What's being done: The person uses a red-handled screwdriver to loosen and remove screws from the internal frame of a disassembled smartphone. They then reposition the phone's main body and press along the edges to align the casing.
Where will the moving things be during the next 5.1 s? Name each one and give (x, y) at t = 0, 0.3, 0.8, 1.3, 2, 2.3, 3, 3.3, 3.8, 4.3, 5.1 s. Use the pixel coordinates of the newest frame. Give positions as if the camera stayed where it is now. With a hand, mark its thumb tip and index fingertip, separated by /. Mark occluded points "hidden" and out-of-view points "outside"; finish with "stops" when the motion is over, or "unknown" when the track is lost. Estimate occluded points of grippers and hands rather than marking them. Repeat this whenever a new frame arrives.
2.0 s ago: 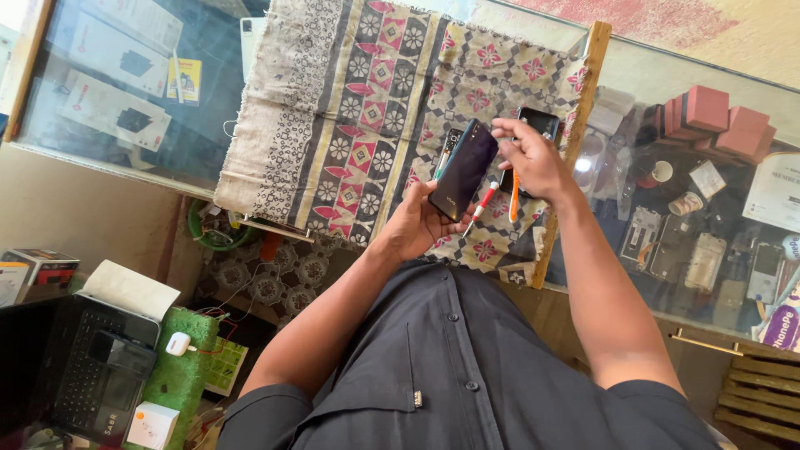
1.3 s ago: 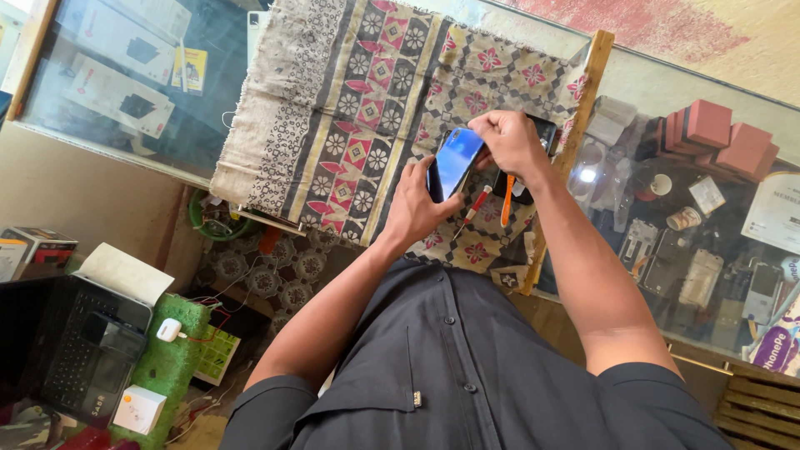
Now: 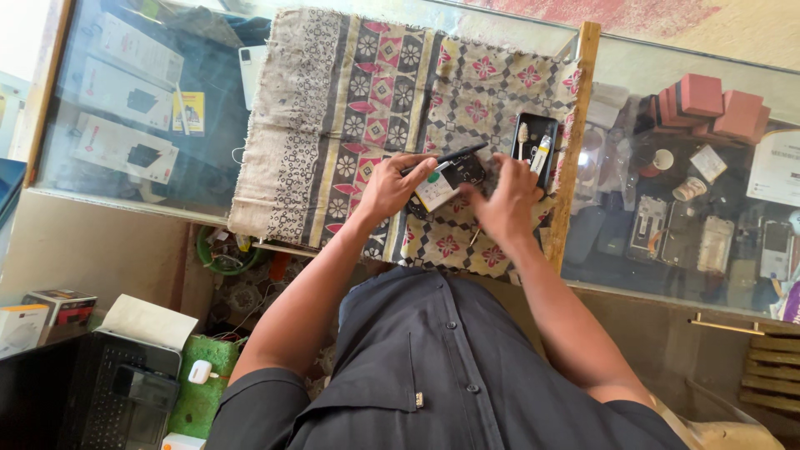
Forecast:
glossy blue phone back cover: (445, 157) (448, 159) (447, 162) (447, 167) (448, 176) stops
opened smartphone main body: (449, 183) (449, 183) (449, 183) (448, 195) (444, 202) (442, 201) (444, 200) (443, 198) (444, 199) (446, 199) (453, 197)
left hand: (432, 163)/(431, 157) (433, 164)/(430, 161) (436, 169)/(435, 163) (437, 172)/(434, 165) (441, 191)/(434, 170) (439, 189)/(434, 170) (442, 190)/(434, 167) (440, 189)/(433, 166) (441, 191)/(432, 167) (442, 195)/(434, 169) (444, 201)/(436, 171)
right hand: (458, 187)/(499, 154) (483, 173)/(483, 158) (486, 168)/(485, 165) (478, 173)/(478, 166) (475, 186)/(477, 183) (479, 181)/(471, 180) (483, 191)/(470, 183) (491, 194)/(470, 183) (490, 194)/(470, 182) (498, 200)/(476, 179) (498, 196)/(479, 179)

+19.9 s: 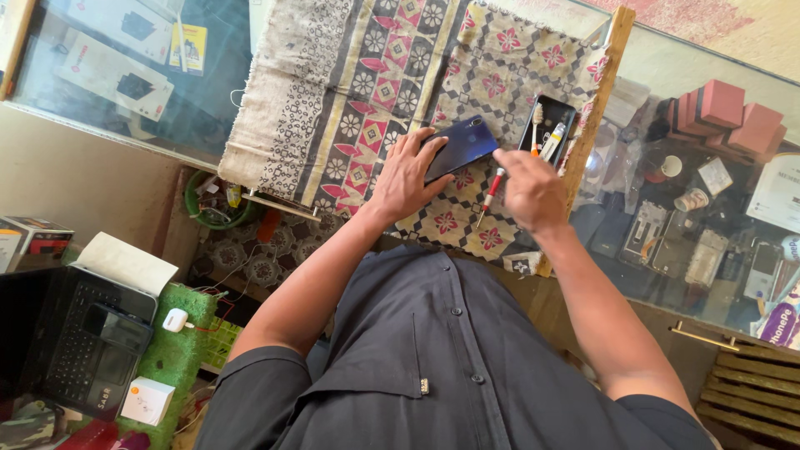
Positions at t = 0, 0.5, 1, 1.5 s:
glossy blue phone back cover: (458, 146) (462, 147) (466, 157) (480, 154)
opened smartphone main body: (464, 162) (463, 158) (462, 154) (467, 146)
left hand: (450, 179)/(443, 136) (455, 188)/(441, 116) (462, 165)/(449, 147) (471, 156)/(465, 144)
right hand: (519, 167)/(497, 151) (508, 177)/(498, 158) (464, 179)/(484, 155) (455, 186)/(479, 151)

